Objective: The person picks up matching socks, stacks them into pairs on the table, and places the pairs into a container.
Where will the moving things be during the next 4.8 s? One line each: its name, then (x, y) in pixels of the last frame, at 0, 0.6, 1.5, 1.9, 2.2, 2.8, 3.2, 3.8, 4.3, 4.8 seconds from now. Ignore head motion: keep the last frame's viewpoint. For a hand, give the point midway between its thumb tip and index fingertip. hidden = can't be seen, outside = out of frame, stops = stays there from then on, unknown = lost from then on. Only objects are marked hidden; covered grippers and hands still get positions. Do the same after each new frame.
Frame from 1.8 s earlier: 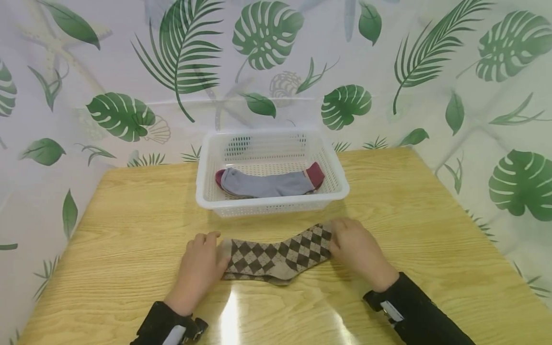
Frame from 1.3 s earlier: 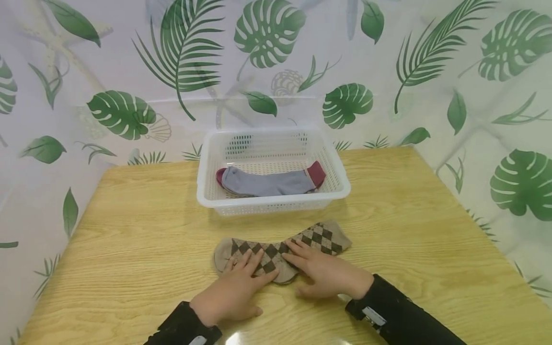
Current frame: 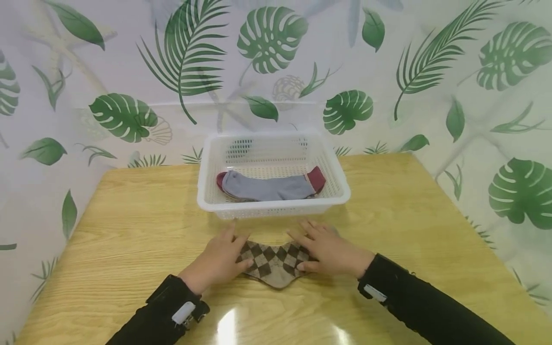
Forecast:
left hand: (264, 243) (256, 257) (225, 248) (230, 240) (230, 240) (234, 240) (238, 249) (238, 248) (243, 250) (273, 290)
right hand: (300, 244) (308, 249) (342, 238) (343, 236) (343, 235) (334, 230) (341, 226) (337, 226) (331, 226) (293, 279)

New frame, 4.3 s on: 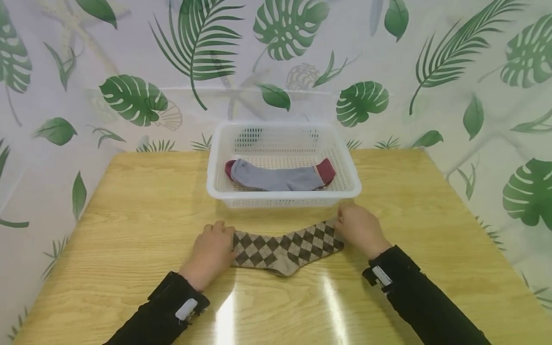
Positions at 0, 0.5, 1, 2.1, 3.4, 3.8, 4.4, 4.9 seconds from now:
brown argyle sock: (285, 251) (282, 252) (282, 252) (284, 253) (285, 166) (285, 171) (282, 175) (281, 178)
brown argyle sock: hidden hidden hidden (283, 257) (285, 170) (285, 174) (282, 178) (281, 180)
left hand: (250, 240) (280, 281) (273, 269) (239, 235) (249, 144) (250, 153) (247, 160) (252, 166)
right hand: (339, 220) (300, 271) (304, 267) (349, 232) (346, 151) (341, 158) (338, 165) (333, 167)

